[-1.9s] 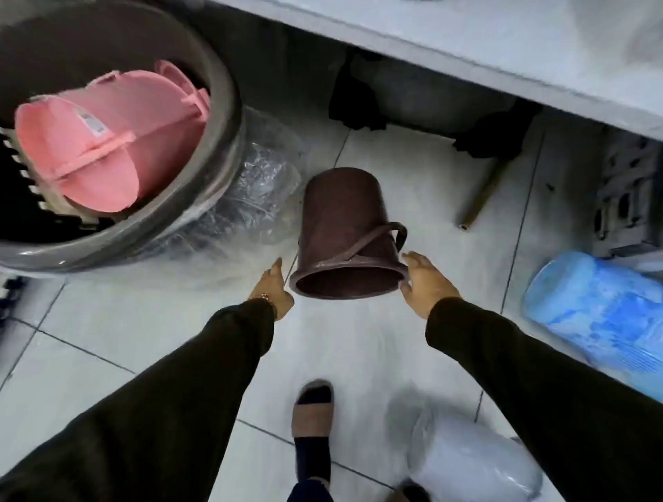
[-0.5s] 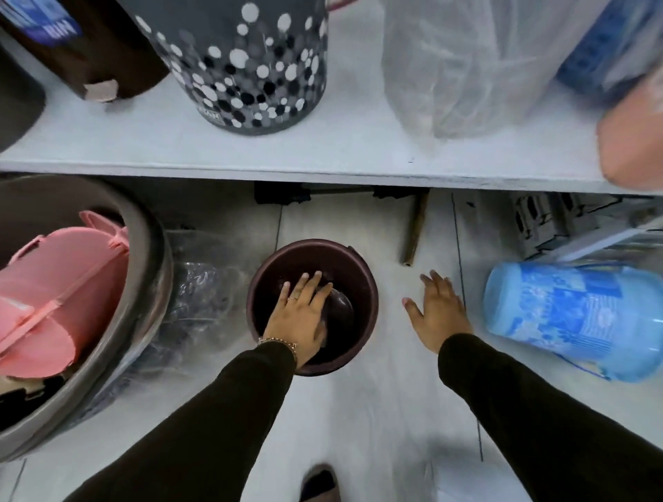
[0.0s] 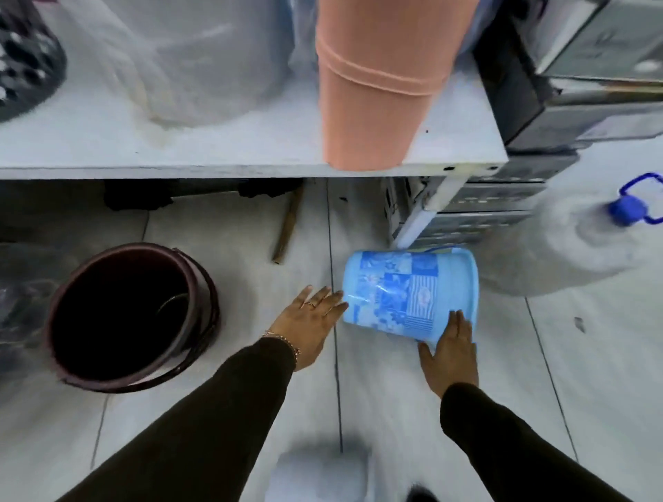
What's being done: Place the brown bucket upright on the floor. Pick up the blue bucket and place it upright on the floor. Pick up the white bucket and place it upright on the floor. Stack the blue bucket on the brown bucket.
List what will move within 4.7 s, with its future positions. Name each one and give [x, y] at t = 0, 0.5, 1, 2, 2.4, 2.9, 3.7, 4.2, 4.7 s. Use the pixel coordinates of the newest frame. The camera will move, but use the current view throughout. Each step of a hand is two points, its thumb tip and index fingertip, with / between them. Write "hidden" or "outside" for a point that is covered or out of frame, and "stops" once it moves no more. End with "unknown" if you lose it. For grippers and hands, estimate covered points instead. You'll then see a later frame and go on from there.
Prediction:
blue bucket: [411, 295] [384, 286] [407, 307] [384, 297] [384, 297] [384, 297] [384, 297] [384, 300] [242, 317]
white bucket: [321, 477] [321, 477] [321, 477] [321, 477] outside [303, 440] [323, 454] stops
left hand: [329, 326]/[355, 295] [465, 286]/[469, 289] [373, 344]/[379, 352] outside/[301, 492] outside outside/[231, 499] [317, 423]/[289, 393] [346, 341]/[329, 322] [82, 361]/[117, 366]
right hand: [428, 340]/[463, 315] [460, 326]/[470, 339] [478, 397]/[467, 395] [393, 483]/[352, 460] outside [333, 485]/[341, 454] [440, 361]/[442, 367] [444, 325]/[438, 314] [342, 299]/[326, 287]

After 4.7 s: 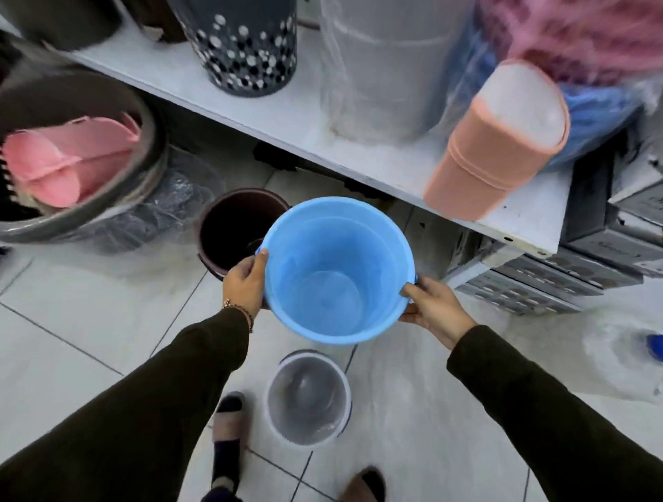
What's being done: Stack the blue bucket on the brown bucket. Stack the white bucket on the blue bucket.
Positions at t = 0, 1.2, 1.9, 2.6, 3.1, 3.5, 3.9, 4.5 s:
brown bucket: [236, 230] [236, 230] [236, 230] [236, 230] [236, 230] [236, 230] [236, 230] [243, 308]
blue bucket: [337, 270] [240, 241] [225, 258] [225, 258] [225, 258] [225, 258] [225, 258] [231, 242]
white bucket: [308, 400] [308, 400] [308, 400] [325, 386] [329, 291] [256, 223] [253, 257] [257, 263]
left hand: [264, 250]/[272, 261] [196, 255]/[193, 234] [213, 289]/[222, 263] [274, 400]/[277, 391] [257, 325]/[258, 303] [179, 250]/[179, 234] [196, 261]/[190, 254] [208, 266]/[192, 254]
right hand: [400, 289]/[393, 278] [275, 257]/[287, 240] [281, 299]/[299, 270] [330, 437]/[335, 433] [339, 338]/[359, 315] [254, 249]/[278, 225] [252, 264]/[269, 252] [260, 272]/[291, 255]

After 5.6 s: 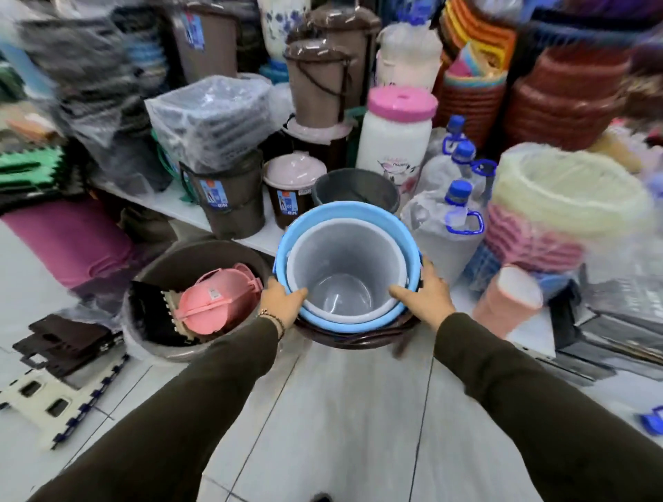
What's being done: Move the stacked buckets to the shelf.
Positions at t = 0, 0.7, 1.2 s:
brown bucket: [352, 334] [362, 161] [348, 217]
blue bucket: [348, 265] [364, 93] [351, 168]
white bucket: [346, 270] [362, 95] [349, 168]
left hand: [304, 292]/[282, 283] [324, 120]/[306, 124] [326, 186]/[310, 189]
right hand: [390, 290]/[415, 257] [397, 122]/[417, 105] [374, 188]/[393, 183]

